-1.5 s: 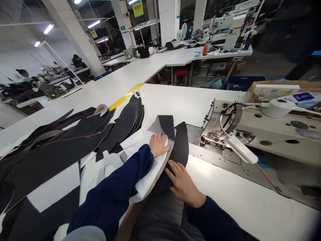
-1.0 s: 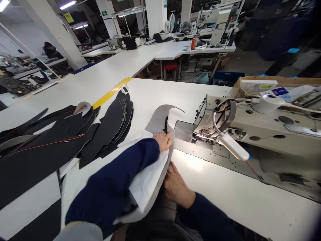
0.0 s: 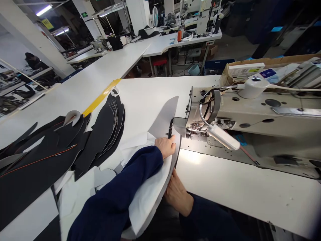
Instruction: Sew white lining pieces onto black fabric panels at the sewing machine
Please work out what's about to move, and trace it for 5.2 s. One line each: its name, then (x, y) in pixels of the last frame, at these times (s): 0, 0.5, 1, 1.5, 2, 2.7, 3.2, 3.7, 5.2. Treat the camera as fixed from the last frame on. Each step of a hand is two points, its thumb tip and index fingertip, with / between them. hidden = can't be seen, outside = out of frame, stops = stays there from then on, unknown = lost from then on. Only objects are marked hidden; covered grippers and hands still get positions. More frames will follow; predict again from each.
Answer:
black panel with white lining and orange piping: (153, 179) (156, 181) (160, 179) (162, 178) (161, 176) (159, 153) (158, 141) (162, 144) (164, 130)
curved black fabric piece: (175, 167) hidden hidden hidden (179, 177) (178, 180) hidden hidden hidden
left hand: (174, 144)/(174, 136) (179, 145)/(179, 139) (183, 143)/(183, 138) (185, 143)/(185, 137) (185, 141)/(185, 135) (190, 162)/(186, 151) (186, 146)/(186, 140) (173, 171)/(182, 161) (181, 154)/(185, 148)
right hand: (161, 184)/(158, 182) (164, 184)/(160, 180) (168, 181)/(162, 177) (170, 179)/(163, 175) (162, 207)/(159, 195) (164, 207)/(164, 202) (169, 186)/(168, 178) (162, 200)/(156, 188) (157, 180)/(160, 167)

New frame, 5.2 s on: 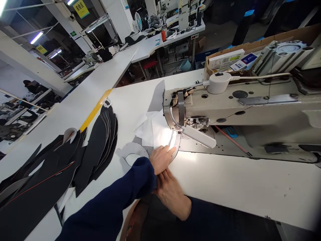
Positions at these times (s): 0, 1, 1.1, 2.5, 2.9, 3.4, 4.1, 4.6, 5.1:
black panel with white lining and orange piping: (153, 134) (153, 126) (152, 127) (151, 125) (154, 124) (155, 125) (152, 124) stops
curved black fabric piece: hidden hidden hidden (152, 170) hidden hidden (161, 167) (165, 168) (168, 166)
left hand: (171, 156)/(176, 148) (175, 139)/(179, 139) (175, 138)/(179, 139) (172, 141)/(172, 139) (173, 142)/(176, 141) (174, 143)/(175, 143) (173, 145)/(175, 143) (169, 144)/(175, 144) (170, 141)/(176, 141)
right hand: (150, 185)/(153, 171) (160, 175)/(164, 159) (161, 173)/(164, 158) (168, 164)/(169, 157) (160, 169)/(164, 155) (159, 171)/(164, 157) (169, 164)/(170, 152) (172, 161)/(174, 151) (170, 166)/(170, 154)

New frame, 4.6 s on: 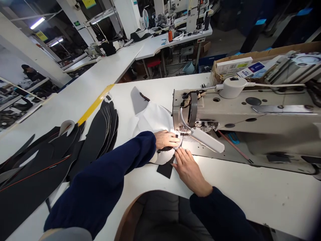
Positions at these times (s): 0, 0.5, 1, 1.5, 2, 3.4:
curved black fabric piece: (166, 169) (169, 168) (168, 168) (168, 165) hidden (173, 152)
left hand: (171, 145)/(177, 145) (172, 142)/(178, 143) (173, 141)/(179, 143) (179, 138)/(176, 138) (178, 136)/(175, 140) unknown
right hand: (173, 162)/(175, 152) (171, 167)/(172, 156) (164, 170)/(165, 162) (170, 165)/(165, 160) (172, 163)/(167, 160) (175, 154)/(172, 157)

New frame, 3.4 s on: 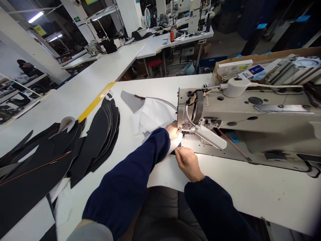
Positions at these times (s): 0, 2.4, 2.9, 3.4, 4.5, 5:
black panel with white lining and orange piping: (33, 181) (33, 181) (46, 171) outside (147, 174) (153, 176)
curved black fabric piece: (96, 136) hidden hidden hidden (167, 172) (169, 171)

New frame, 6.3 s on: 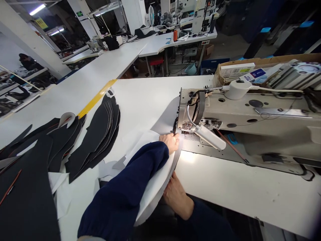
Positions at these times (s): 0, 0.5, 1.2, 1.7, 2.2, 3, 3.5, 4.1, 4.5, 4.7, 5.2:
black panel with white lining and orange piping: (155, 175) (148, 156) (152, 148) (153, 138) (154, 139) (156, 132) (158, 131) (157, 126) (158, 126) (158, 125) (158, 121)
left hand: (178, 140)/(179, 134) (168, 184)/(175, 163) (174, 167)/(179, 151) (178, 152)/(180, 139) (171, 163)/(175, 159) (173, 157)/(179, 147) (176, 151)/(177, 151) (179, 142)/(180, 141) (176, 147)/(175, 150) (177, 145)/(176, 148) (179, 141)/(179, 140)
right hand: (160, 184)/(160, 187) (160, 208)/(157, 210) (160, 196)/(157, 188) (157, 187)/(153, 180) (155, 195)/(147, 188) (151, 185)/(150, 181) (152, 182)/(150, 180) (159, 176)/(161, 167) (160, 174)/(160, 168) (161, 174)/(163, 165) (161, 166)/(159, 160)

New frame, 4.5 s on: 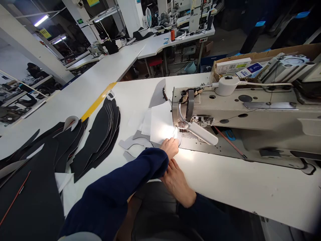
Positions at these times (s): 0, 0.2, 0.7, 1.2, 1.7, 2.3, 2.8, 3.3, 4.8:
black panel with white lining and orange piping: (155, 125) (156, 124) (156, 120) (156, 119) (156, 119) (154, 120) (153, 120) (153, 121) (155, 113)
left hand: (174, 145)/(174, 148) (175, 143)/(175, 146) (177, 139)/(178, 138) (178, 139)/(176, 142) (176, 140)/(177, 138) (176, 139)/(178, 137) (171, 137)/(178, 138) (177, 136)/(175, 138) unknown
right hand: (159, 171)/(159, 166) (160, 172)/(162, 163) (160, 164)/(158, 158) (160, 163)/(161, 156) (163, 162)/(166, 151) (169, 159)/(173, 148) (170, 157)/(173, 147) (168, 161)/(169, 152) (175, 145)/(174, 141)

